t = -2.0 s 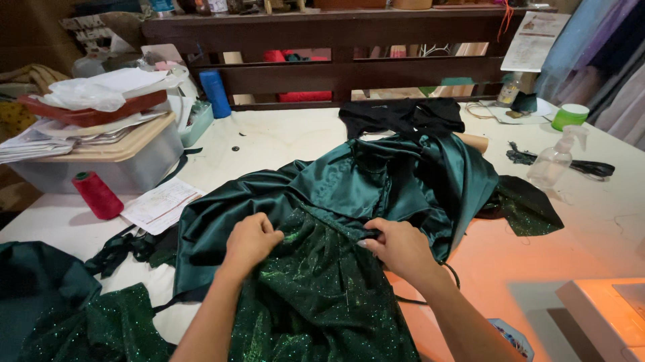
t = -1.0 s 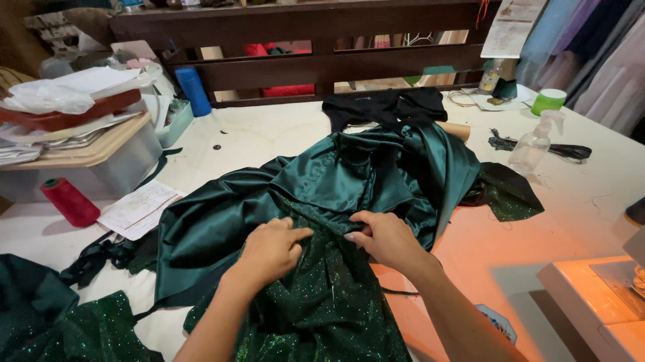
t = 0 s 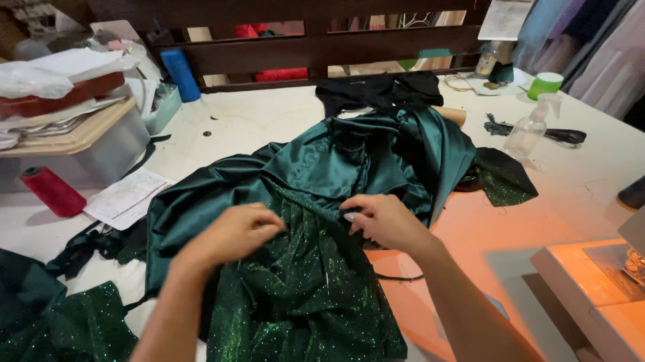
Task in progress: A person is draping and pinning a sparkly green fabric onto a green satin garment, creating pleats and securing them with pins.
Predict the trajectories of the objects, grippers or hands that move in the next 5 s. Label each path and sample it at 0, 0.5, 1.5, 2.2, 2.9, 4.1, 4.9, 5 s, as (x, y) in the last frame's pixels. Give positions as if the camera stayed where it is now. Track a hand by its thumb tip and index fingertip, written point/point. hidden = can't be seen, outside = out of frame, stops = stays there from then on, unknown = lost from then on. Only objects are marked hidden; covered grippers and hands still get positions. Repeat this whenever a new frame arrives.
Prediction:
sparkly green fabric panel: (307, 290) (301, 295) (294, 295) (299, 293) (303, 296) (303, 304) (302, 298) (308, 295)
left hand: (275, 231)/(281, 232) (249, 246)/(252, 229) (201, 231)/(196, 231) (190, 243)/(195, 236) (185, 244)/(192, 240) (195, 250)/(206, 242) (261, 216)/(256, 209) (264, 221)/(263, 214)
right hand: (354, 221)/(341, 211) (363, 287)/(362, 271) (397, 258)/(403, 252) (400, 260)/(404, 252) (400, 260)/(403, 253) (405, 265)/(400, 255) (338, 259)/(341, 255) (355, 263)/(358, 259)

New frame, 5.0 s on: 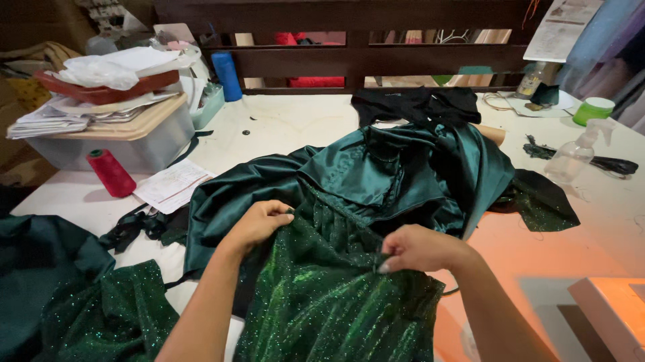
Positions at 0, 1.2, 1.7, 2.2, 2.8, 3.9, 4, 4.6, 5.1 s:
sparkly green fabric panel: (335, 297) (314, 281) stops
left hand: (297, 221)/(296, 214) (286, 216)/(284, 206) (287, 209)/(288, 207) (286, 211)/(285, 212) (290, 217)/(287, 217) (289, 216)/(287, 215) (287, 214)/(285, 213) (284, 208)/(285, 208) (283, 207)/(283, 206)
right hand: (385, 270)/(388, 266) (316, 232)/(327, 242) (315, 233)/(325, 240) (318, 229)/(322, 232) (304, 232)/(313, 224) (317, 229)/(320, 232) stops

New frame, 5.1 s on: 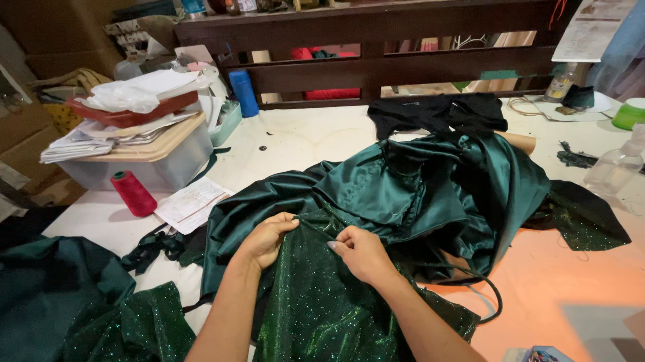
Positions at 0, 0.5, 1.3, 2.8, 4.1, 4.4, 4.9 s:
sparkly green fabric panel: (328, 302) (327, 303) (336, 305) stops
left hand: (299, 223)/(299, 222) (301, 225)/(300, 222) (329, 247)/(323, 233) (321, 234)/(311, 227) (321, 232)/(316, 223) (321, 232)/(317, 221) (326, 230)/(321, 218)
right hand: (334, 248)/(338, 248) (334, 250)/(338, 249) (333, 249)/(335, 251) (337, 264)/(341, 251) (348, 248)/(349, 255) (348, 248)/(352, 256) (345, 247)/(346, 252)

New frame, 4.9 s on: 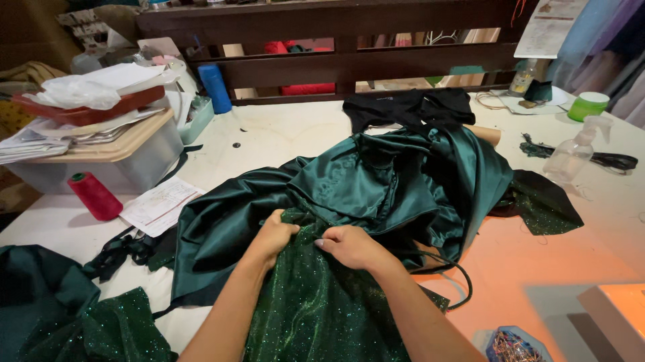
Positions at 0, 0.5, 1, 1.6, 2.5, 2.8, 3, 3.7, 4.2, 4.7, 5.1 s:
left hand: (302, 227)/(297, 215) (312, 243)/(312, 221) (316, 239)/(297, 211) (300, 232)/(293, 217) (301, 227)/(299, 217) (300, 228)/(301, 219) (301, 227)/(302, 216) (308, 225)/(290, 207) (329, 250)/(315, 234) (323, 245)/(315, 230) (323, 238)/(314, 218)
right hand: (321, 243)/(322, 248) (319, 245)/(318, 247) (319, 244)/(317, 243) (333, 260)/(328, 249) (328, 256)/(334, 248) (327, 255)/(335, 248) (329, 254)/(335, 247) (328, 252)/(333, 247) (326, 252)/(334, 249) (327, 253)/(333, 250) (349, 269)/(348, 249)

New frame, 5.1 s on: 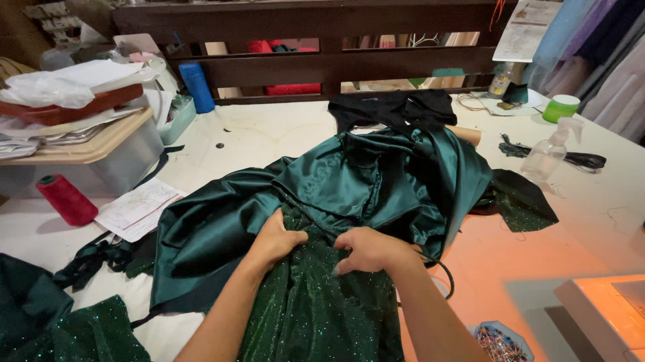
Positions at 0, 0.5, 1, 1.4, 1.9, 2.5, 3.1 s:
left hand: (311, 240)/(301, 219) (305, 237)/(299, 212) (301, 236)/(301, 214) (314, 232)/(290, 217) (309, 236)/(302, 220) (312, 236)/(300, 217) (295, 234)/(292, 223)
right hand: (337, 270)/(335, 250) (330, 255)/(333, 251) (333, 261)/(338, 249) (334, 259)/(335, 247) (331, 259)/(337, 249) (335, 281)/(339, 263) (331, 266)/(330, 251)

